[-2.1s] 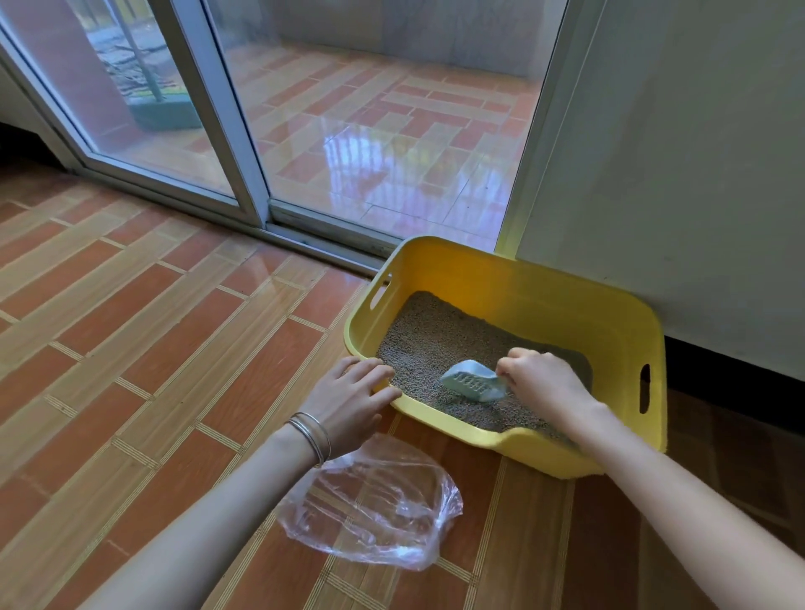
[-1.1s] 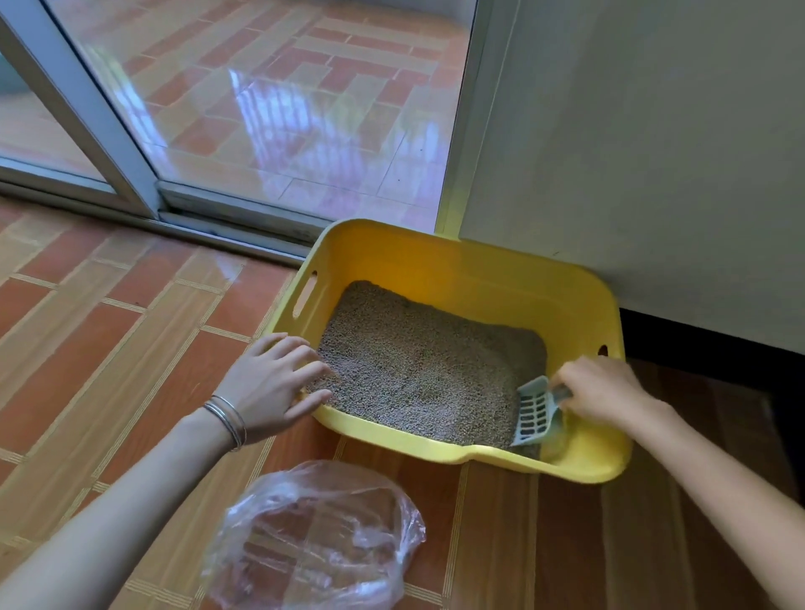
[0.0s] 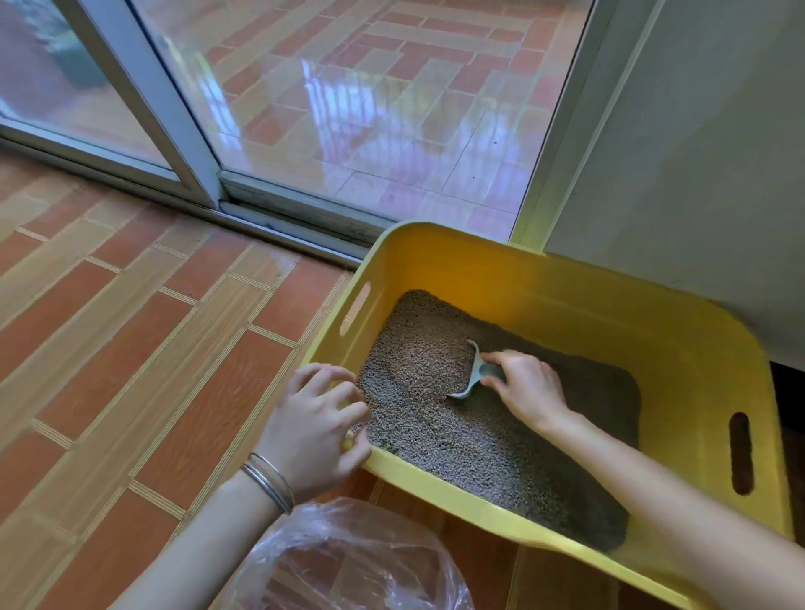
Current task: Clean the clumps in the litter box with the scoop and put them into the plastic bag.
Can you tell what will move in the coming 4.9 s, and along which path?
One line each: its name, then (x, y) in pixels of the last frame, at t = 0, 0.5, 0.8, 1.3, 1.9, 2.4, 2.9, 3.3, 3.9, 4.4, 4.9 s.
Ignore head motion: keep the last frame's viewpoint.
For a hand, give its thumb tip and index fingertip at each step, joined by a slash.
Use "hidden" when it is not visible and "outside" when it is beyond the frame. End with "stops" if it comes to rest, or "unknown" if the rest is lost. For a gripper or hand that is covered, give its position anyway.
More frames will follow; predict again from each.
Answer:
light blue slotted litter scoop: (470, 372) (438, 360) (468, 381) (498, 379) (576, 485) (406, 397) (436, 367) (467, 381) (509, 369) (494, 386) (489, 403)
left hand: (366, 430)/(358, 433) (367, 429)/(356, 433) (369, 429)/(355, 432) (370, 429)/(352, 428) (377, 438)/(357, 431) (370, 435)/(347, 440) (371, 431)/(349, 437) (371, 427)/(347, 435) (422, 406)/(386, 408) (411, 418)/(381, 416) (407, 421)/(378, 424)
right hand: (484, 376)/(483, 348) (475, 382)/(475, 351) (506, 405)/(506, 367) (544, 408)/(543, 368) (600, 501)/(589, 478) (430, 415)/(435, 392) (478, 397)/(478, 365) (512, 414)/(509, 379) (552, 408)/(556, 368) (542, 418)/(541, 380) (537, 433)/(533, 395)

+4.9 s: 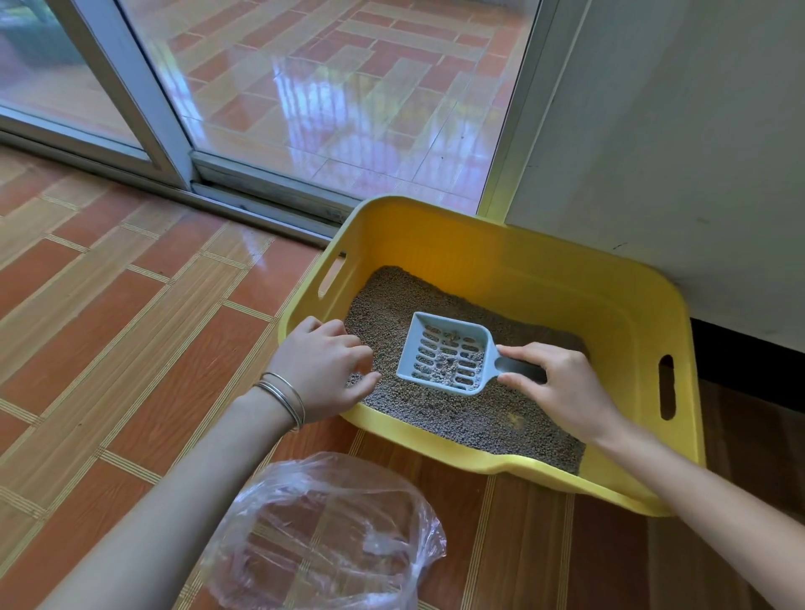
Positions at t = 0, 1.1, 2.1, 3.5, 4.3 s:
light blue slotted litter scoop: (457, 355) (452, 372) (341, 503) (552, 363) (445, 311)
clear plastic bag: (324, 533) (324, 533) (329, 536) (347, 500) (347, 500)
left hand: (382, 368)/(356, 375) (381, 373)/(354, 381) (252, 526)/(263, 490) (350, 364)/(336, 359) (356, 368)/(357, 368)
right hand: (499, 377)/(495, 345) (492, 393)/(488, 361) (404, 495)/(380, 482) (601, 370)/(591, 368) (461, 310)/(458, 304)

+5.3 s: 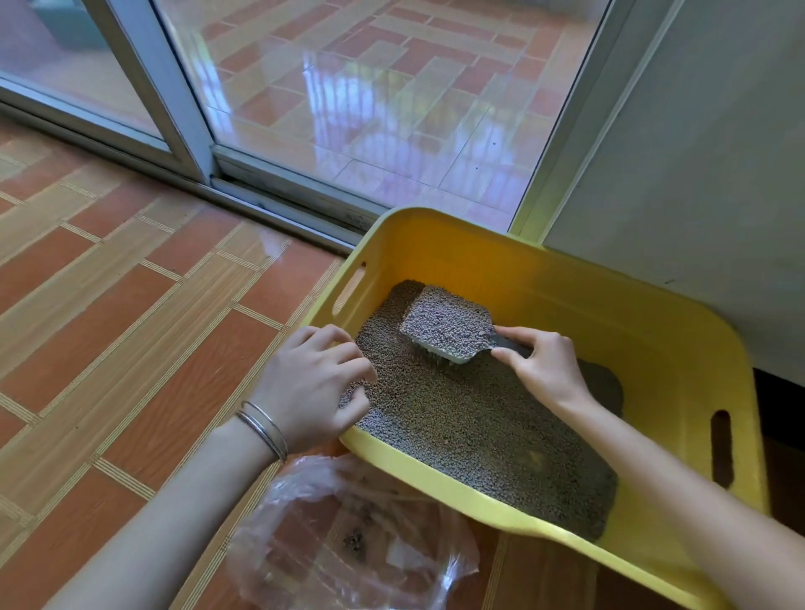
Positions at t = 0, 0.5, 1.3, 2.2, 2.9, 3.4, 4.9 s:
light blue slotted litter scoop: (455, 327) (457, 358) (463, 353) (639, 438) (600, 359) (593, 425) (569, 479)
left hand: (364, 389)/(365, 391) (363, 393)/(358, 397) (365, 393)/(357, 398) (376, 426)/(364, 423) (559, 551)/(543, 531) (585, 537)/(546, 519) (571, 550)/(534, 524)
right hand: (492, 350)/(496, 323) (501, 379)/(501, 349) (505, 377)/(504, 346) (680, 425)/(675, 440) (605, 337)/(612, 335) (611, 402)/(596, 400) (594, 446)/(564, 434)

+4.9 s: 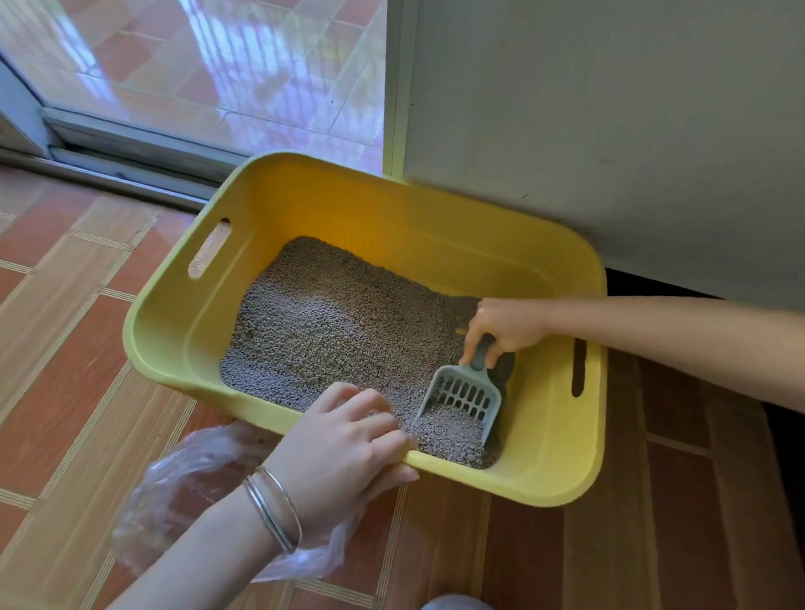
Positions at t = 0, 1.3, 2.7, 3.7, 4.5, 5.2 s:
light blue slotted litter scoop: (462, 400) (472, 401) (477, 376) (421, 368) (400, 366) (468, 349)
left hand: (425, 462)/(405, 446) (417, 447)/(395, 444) (359, 433)/(341, 435) (324, 418)/(314, 418) (282, 427)/(272, 433) (305, 457)/(312, 430)
right hand: (481, 366)/(456, 361) (483, 373)/(465, 375) (488, 340)/(465, 345) (457, 339)/(433, 327) (448, 345)/(421, 328) (504, 322)/(477, 311)

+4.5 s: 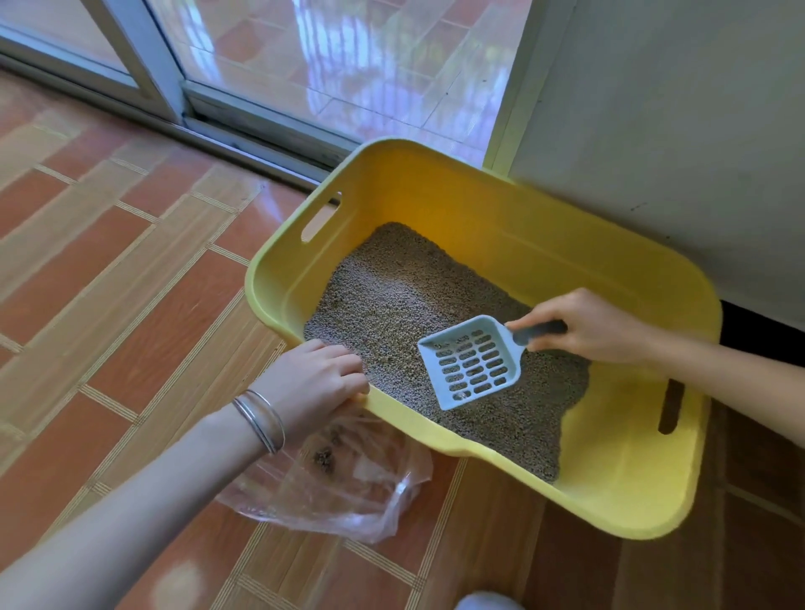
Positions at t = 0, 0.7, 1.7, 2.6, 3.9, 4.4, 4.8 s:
light blue slotted litter scoop: (475, 360) (545, 356) (520, 354) (501, 348) (495, 352) (494, 364) (492, 351)
left hand: (363, 393)/(351, 398) (375, 427)/(385, 403) (382, 399)/(375, 397) (382, 399)/(373, 398) stops
right hand: (528, 347)/(503, 326) (589, 334)/(561, 319) (557, 344)/(535, 324) (552, 334)/(527, 312) (545, 337)/(519, 313) stops

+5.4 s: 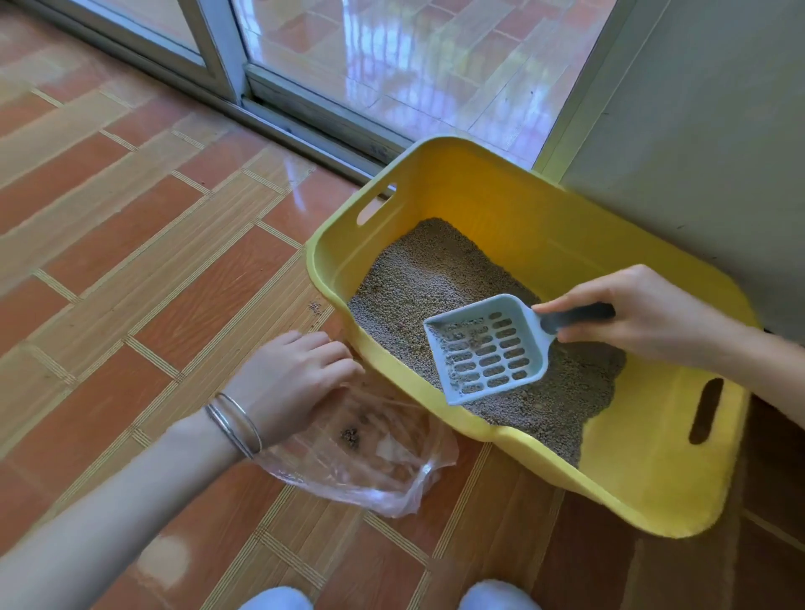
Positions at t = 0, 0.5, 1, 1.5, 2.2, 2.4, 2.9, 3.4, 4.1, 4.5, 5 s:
light blue slotted litter scoop: (496, 347) (372, 411) (350, 413) (440, 360) (619, 385) (626, 379) (637, 369) (623, 334) (618, 355) (584, 390) (573, 397)
left hand: (348, 386)/(349, 381) (273, 438)/(288, 403) (291, 398)/(306, 371) (308, 396)/(329, 371) (375, 332)/(376, 324) (385, 311)/(377, 309) (533, 440)/(511, 419) (528, 452)/(517, 438) (532, 450)/(519, 438) (531, 444)/(515, 434) (526, 445)/(508, 440)
right hand: (560, 339)/(530, 309) (407, 387)/(404, 385) (381, 387)/(392, 393) (489, 377)/(484, 351) (662, 375)/(666, 386) (674, 367)/(676, 372) (672, 329)/(667, 346) (664, 322)/(654, 324) (645, 336)/(624, 334) (612, 371)/(584, 362) (603, 368)/(579, 366)

